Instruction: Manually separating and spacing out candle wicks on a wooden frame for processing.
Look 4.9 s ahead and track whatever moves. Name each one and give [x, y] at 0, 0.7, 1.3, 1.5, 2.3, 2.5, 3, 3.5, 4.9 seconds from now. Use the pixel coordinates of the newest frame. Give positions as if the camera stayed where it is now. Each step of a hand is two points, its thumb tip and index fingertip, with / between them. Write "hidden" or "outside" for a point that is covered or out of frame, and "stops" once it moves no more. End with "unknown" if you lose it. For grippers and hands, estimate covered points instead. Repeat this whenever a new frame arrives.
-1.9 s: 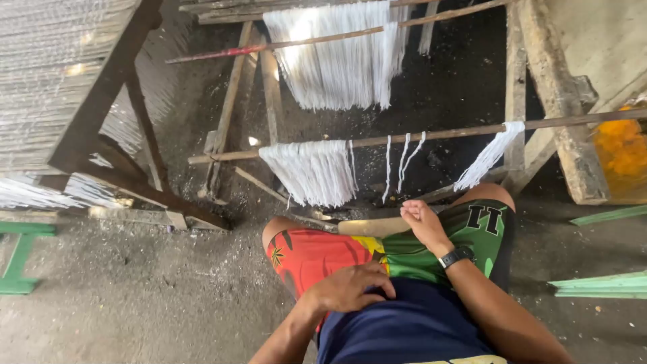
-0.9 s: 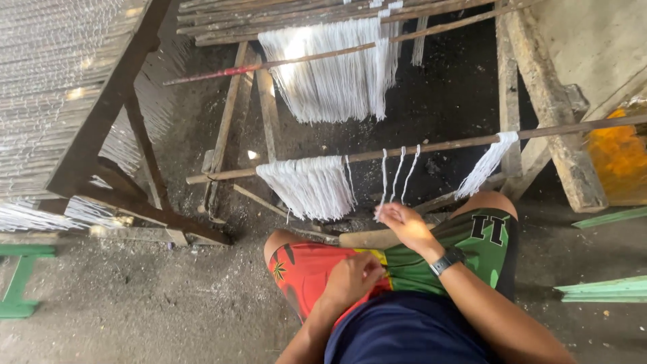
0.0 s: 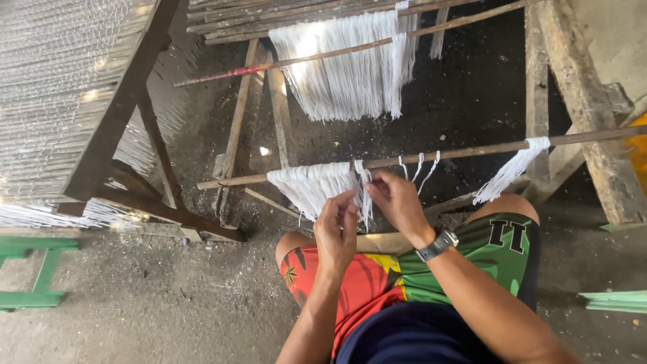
small bunch of white wicks: [363, 190] [376, 196] [404, 183] [402, 187] [402, 191] [407, 192] [410, 193] [409, 196] [406, 198]
left hand: [350, 206]/[353, 193] [365, 201]/[366, 197] [373, 218]/[362, 205] [373, 214]/[372, 198] [395, 192]/[397, 181] [375, 183]/[375, 172] [386, 189]/[369, 170] [379, 202]/[379, 189] [388, 201]/[393, 195]
right hand: [362, 191]/[364, 184] [391, 198]/[390, 193] [407, 202]/[406, 197] [403, 208]/[405, 200] [404, 210]/[401, 204] [407, 210]/[406, 201] [411, 210]/[410, 203] [410, 208]/[409, 202] [409, 208]/[408, 210]

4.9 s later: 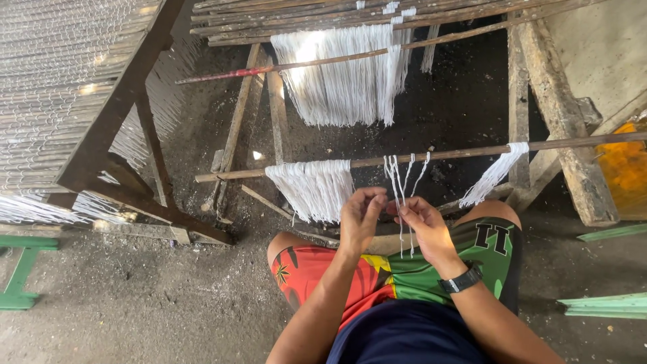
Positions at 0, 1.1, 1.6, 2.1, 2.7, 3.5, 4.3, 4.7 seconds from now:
small bunch of white wicks: [397, 197] [390, 189] [386, 193] [384, 189] [394, 190] [385, 196] [384, 191] [382, 189]
left hand: [381, 199]/[385, 194] [385, 195]/[386, 198] [387, 202]/[389, 205] [374, 200]/[378, 204] [369, 206]/[379, 211] [371, 225]/[385, 231] [350, 206]/[368, 197] [366, 216]/[378, 214]
right hand: [400, 207]/[399, 209] [404, 209]/[406, 209] [390, 207]/[385, 192] [394, 193]/[395, 191] [400, 202]/[397, 201] [377, 223]/[378, 223] [398, 214]/[371, 209] [388, 206]/[373, 191]

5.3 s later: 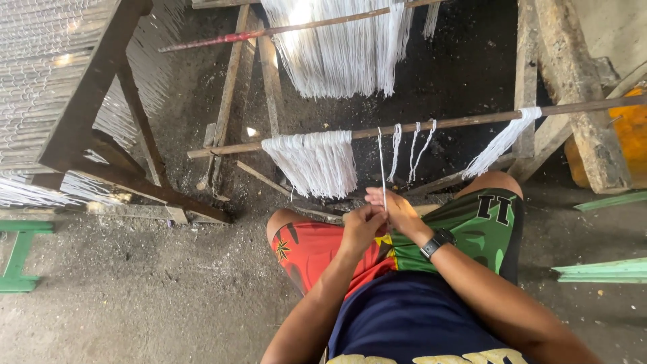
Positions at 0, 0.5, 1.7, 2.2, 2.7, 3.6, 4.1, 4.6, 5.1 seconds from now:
small bunch of white wicks: [386, 167] [387, 164] [393, 156] [403, 179] [403, 175] [415, 162] stops
single white wick: [413, 150] [413, 150] [413, 150] [423, 158] [426, 154] [428, 151] [430, 148] [438, 146] [446, 140]
single white wick: [424, 149] [424, 149] [424, 149] [433, 158] [441, 157] [442, 151] [448, 148] [451, 146] [460, 138]
left hand: [386, 215]/[388, 214] [384, 212]/[381, 211] [381, 207]/[364, 204] [403, 184]/[396, 172] [395, 183]/[397, 182] [403, 161]/[389, 139] [418, 169]/[420, 165] [413, 179]/[414, 175] [421, 153]/[427, 154]
right hand: [385, 189]/[365, 189] [380, 198]/[375, 191] [395, 168]/[403, 140] [405, 180]/[404, 171] [408, 177]/[410, 171] [416, 177]/[416, 164] [421, 168]/[416, 165] [430, 165]/[426, 169] [447, 150]/[430, 154]

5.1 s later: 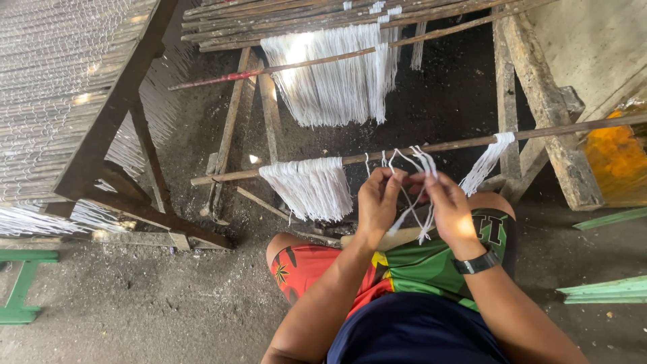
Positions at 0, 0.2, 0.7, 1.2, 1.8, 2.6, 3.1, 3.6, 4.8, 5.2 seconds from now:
small bunch of white wicks: [398, 182] [399, 185] [395, 184] [399, 189] [395, 178] [408, 165] [395, 165] stops
small bunch of white wicks: hidden hidden hidden hidden hidden hidden hidden hidden [376, 200] [356, 172]
single white wick: [423, 166] [434, 158] [427, 174] [425, 180] [424, 178] hidden hidden hidden hidden hidden
single white wick: [430, 164] [442, 162] [430, 174] [430, 180] [432, 178] hidden hidden hidden hidden hidden
left hand: [401, 178]/[408, 179] [396, 184]/[401, 185] [392, 208]/[399, 207] [406, 236]/[406, 236] [368, 185]/[356, 161] [407, 194]/[405, 156] [366, 249]/[367, 236] [369, 246]/[370, 234] [339, 187]/[338, 171] [360, 185]/[364, 175]
right hand: [425, 174]/[411, 178] [444, 170]/[434, 178] [424, 187]/[418, 189] [424, 193]/[418, 185] [429, 183]/[426, 179] [410, 182]/[410, 156] unknown

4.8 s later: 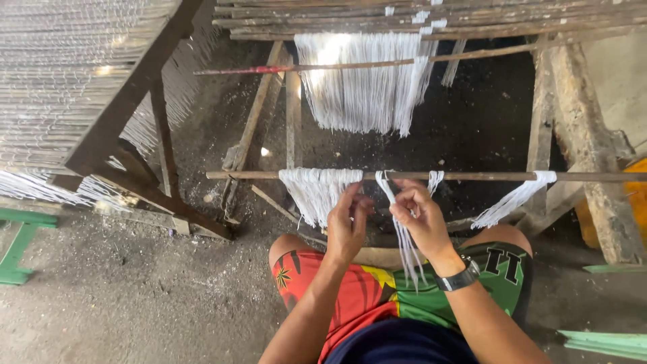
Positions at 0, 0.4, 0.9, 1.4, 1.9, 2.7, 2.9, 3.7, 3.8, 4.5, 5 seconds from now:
small bunch of white wicks: [398, 222] [381, 190] [376, 223] [384, 224] [388, 222] [390, 214] [385, 221] stops
left hand: [362, 203]/[362, 186] [385, 205]/[389, 194] [376, 224]/[379, 220] [369, 235]/[371, 232] [382, 241]/[377, 236] [372, 234]/[373, 235] [383, 236]/[381, 237] [378, 245]/[376, 244] [386, 249]/[382, 249] [384, 254]/[380, 257] [386, 233]/[388, 229]
right hand: [393, 206]/[398, 205] [400, 196]/[403, 189] [388, 210]/[382, 204] [388, 233]/[387, 225] [392, 224]/[383, 229] [410, 215]/[403, 222] [392, 228]/[388, 227] [385, 237]/[383, 232] [384, 237]/[383, 234] [394, 236]/[394, 237] [387, 239]/[387, 235]

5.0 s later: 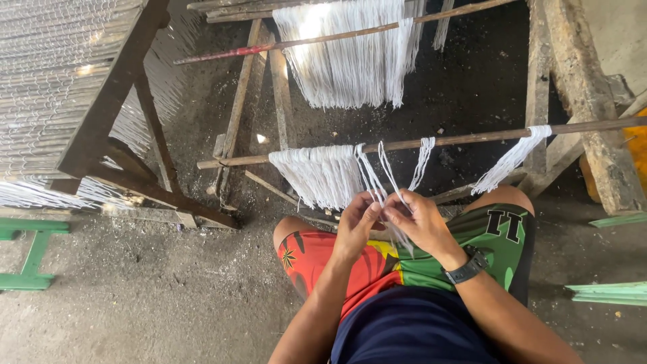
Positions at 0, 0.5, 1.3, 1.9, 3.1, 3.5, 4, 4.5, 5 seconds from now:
small bunch of white wicks: [380, 189] [378, 190] [371, 188] [373, 183] [373, 180] [375, 184] [372, 179] [378, 190] [379, 194]
left hand: [381, 204]/[384, 199] [378, 206]/[373, 199] [375, 210]/[373, 208] [386, 222]/[382, 225] [370, 195]/[370, 197] [382, 200]/[379, 202] [379, 195]/[376, 190] [361, 193]/[361, 197] [374, 197]/[373, 201]
right hand: [383, 209]/[383, 205] [389, 208]/[384, 205] [375, 204]/[374, 195] [368, 198]/[368, 192] [391, 192]/[388, 191] [388, 199]/[384, 194] [382, 202]/[382, 197] [413, 173]/[412, 172] [398, 186]/[389, 181]

